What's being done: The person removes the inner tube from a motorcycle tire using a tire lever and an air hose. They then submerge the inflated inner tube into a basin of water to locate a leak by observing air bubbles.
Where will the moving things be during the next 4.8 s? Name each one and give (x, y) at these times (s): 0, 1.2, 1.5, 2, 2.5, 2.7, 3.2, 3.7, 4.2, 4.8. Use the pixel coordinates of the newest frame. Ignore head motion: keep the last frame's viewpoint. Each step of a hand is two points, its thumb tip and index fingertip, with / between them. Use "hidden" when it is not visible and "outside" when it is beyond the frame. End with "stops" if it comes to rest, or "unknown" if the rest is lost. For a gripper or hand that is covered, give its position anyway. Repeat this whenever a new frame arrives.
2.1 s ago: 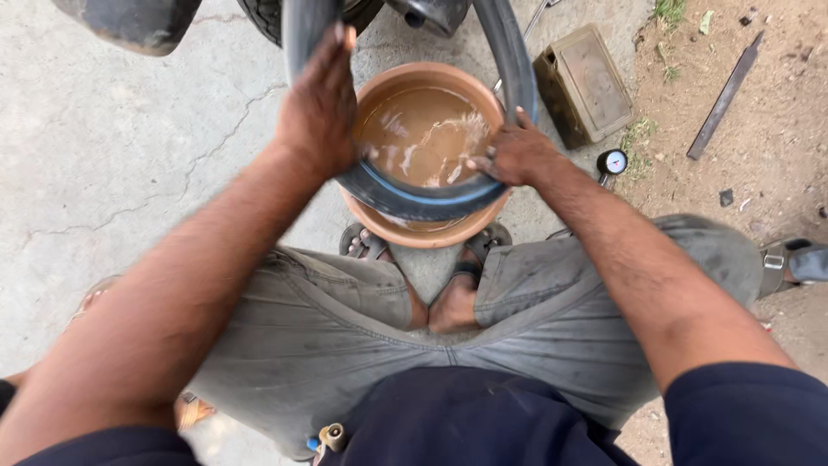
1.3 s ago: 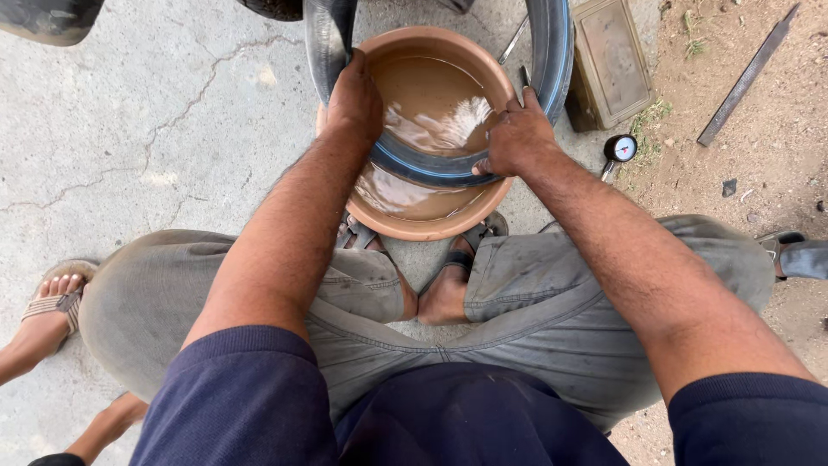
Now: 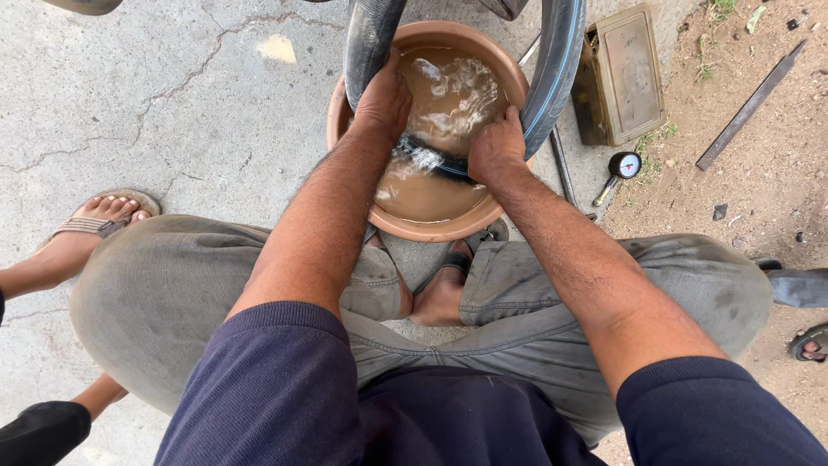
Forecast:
black rubber inner tube with blue stripe: (440, 163) (459, 170) (473, 158) (483, 188) (474, 149) (476, 144) (449, 153) (436, 155) stops
left hand: (392, 112)/(381, 89) (387, 90)/(374, 28) (403, 39)/outside outside (411, 131)/(436, 104) (426, 122)/(441, 109) (406, 152)/(399, 146) (401, 147)/(394, 145) stops
right hand: (483, 157)/(488, 148) (490, 119)/(501, 99) (546, 61)/(550, 11) (550, 142)/(549, 133) (536, 178)/(532, 126) (526, 155)/(523, 120) (500, 145)/(498, 144) (482, 147)/(479, 139) (476, 153)/(457, 143) (476, 158)/(472, 143)

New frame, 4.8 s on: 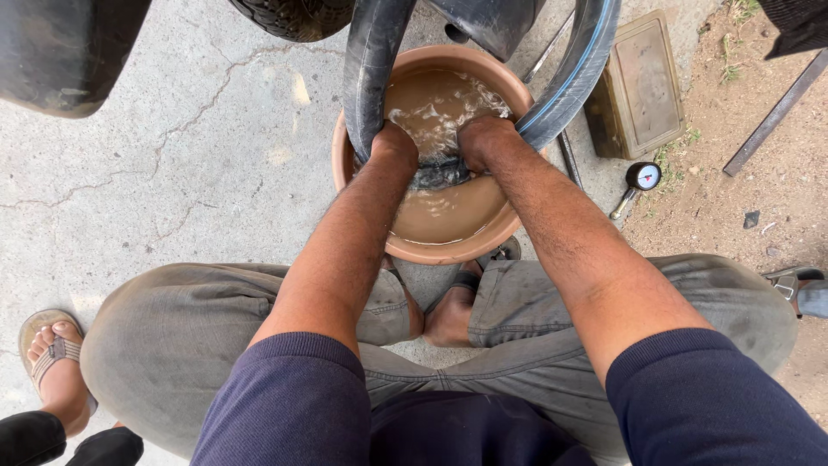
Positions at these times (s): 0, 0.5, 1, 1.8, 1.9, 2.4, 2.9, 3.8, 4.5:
right hand: (482, 173)/(478, 157) (480, 178)/(475, 155) (477, 187)/(468, 140) (497, 170)/(492, 160) (497, 171)/(489, 162) stops

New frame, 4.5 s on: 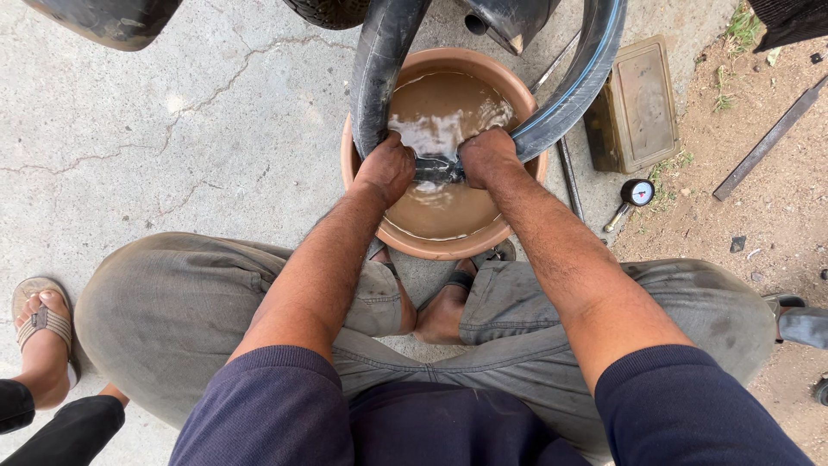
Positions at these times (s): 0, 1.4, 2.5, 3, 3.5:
black rubber inner tube with blue stripe: (436, 170) (441, 166) (447, 173) (444, 183) (427, 195)
left hand: (400, 171)/(395, 162) (402, 171)/(405, 151) (411, 169)/(412, 160) (384, 99)/(384, 35) (470, 5)/outside
right hand: (479, 174)/(480, 167) (482, 174)/(483, 166) (492, 180)/(487, 168) (492, 197)/(487, 174) (405, 217)/(437, 166)

